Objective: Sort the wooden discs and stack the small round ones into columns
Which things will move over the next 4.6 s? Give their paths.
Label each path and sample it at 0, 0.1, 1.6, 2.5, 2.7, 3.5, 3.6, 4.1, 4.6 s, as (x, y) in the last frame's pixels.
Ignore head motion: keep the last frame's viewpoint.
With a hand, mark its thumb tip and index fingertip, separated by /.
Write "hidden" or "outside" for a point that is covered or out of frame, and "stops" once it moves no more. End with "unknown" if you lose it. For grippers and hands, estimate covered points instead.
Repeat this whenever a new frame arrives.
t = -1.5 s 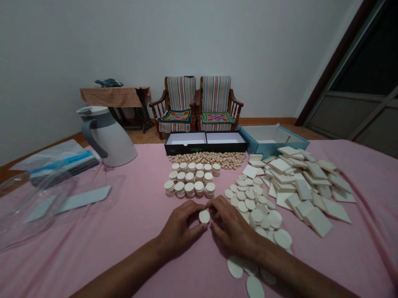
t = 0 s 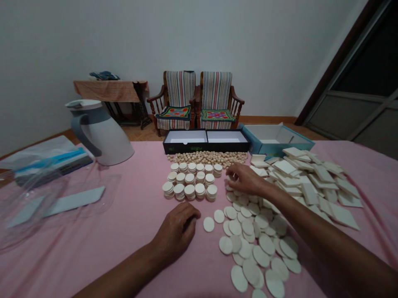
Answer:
small round wooden disc: (228, 178) (222, 183) (221, 182) stops
small round wooden disc: hidden hidden hidden (231, 195) (230, 195) (227, 189) (227, 190) (225, 185) (225, 187)
right hand: (231, 181)/(228, 176) (225, 184)/(222, 180) (223, 185)/(224, 182) (236, 194)/(231, 193) (234, 194)/(228, 193) (233, 195)/(227, 188) (232, 195)/(227, 188) (227, 188)/(222, 181) (227, 192)/(222, 184)

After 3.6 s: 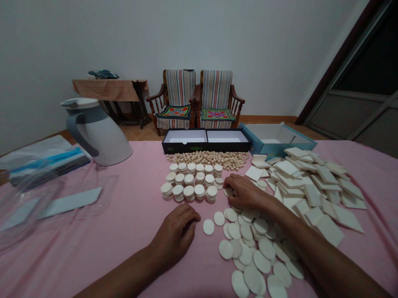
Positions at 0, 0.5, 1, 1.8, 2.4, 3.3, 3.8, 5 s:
small round wooden disc: (228, 191) (225, 186) (225, 188) (225, 193) (219, 184) stops
small round wooden disc: hidden hidden hidden hidden hidden hidden (237, 204) (221, 199)
right hand: (232, 196)/(227, 189) (227, 190)/(222, 182) (227, 193)/(222, 185) (228, 200)/(218, 188) (224, 188)/(216, 179) (228, 192)/(223, 194) (248, 210)/(231, 208) (232, 197)/(224, 193)

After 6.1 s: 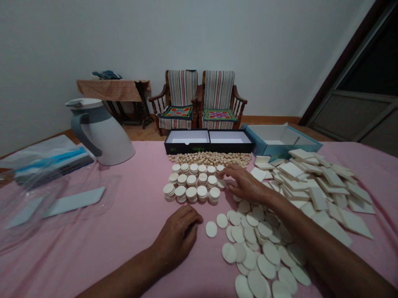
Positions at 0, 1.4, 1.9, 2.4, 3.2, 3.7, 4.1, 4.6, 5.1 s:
small round wooden disc: hidden (231, 185) (222, 184) (222, 184) hidden hidden hidden hidden hidden
small round wooden disc: hidden hidden hidden (241, 184) (223, 180) stops
right hand: (231, 185)/(219, 179) (235, 191)/(228, 184) (238, 183)/(230, 178) (247, 185)/(240, 185) (226, 185)/(224, 180) (231, 194)/(225, 196) (232, 192)/(224, 192) (244, 190)/(235, 189) (239, 189)/(240, 191)

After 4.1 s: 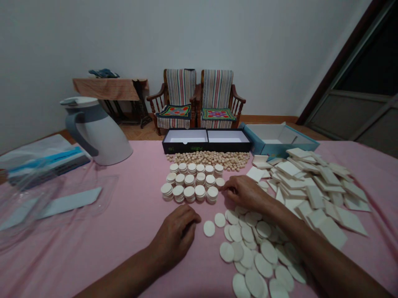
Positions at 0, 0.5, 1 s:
right hand: (230, 191)/(222, 191) (242, 189)/(233, 189) (237, 188)/(238, 190)

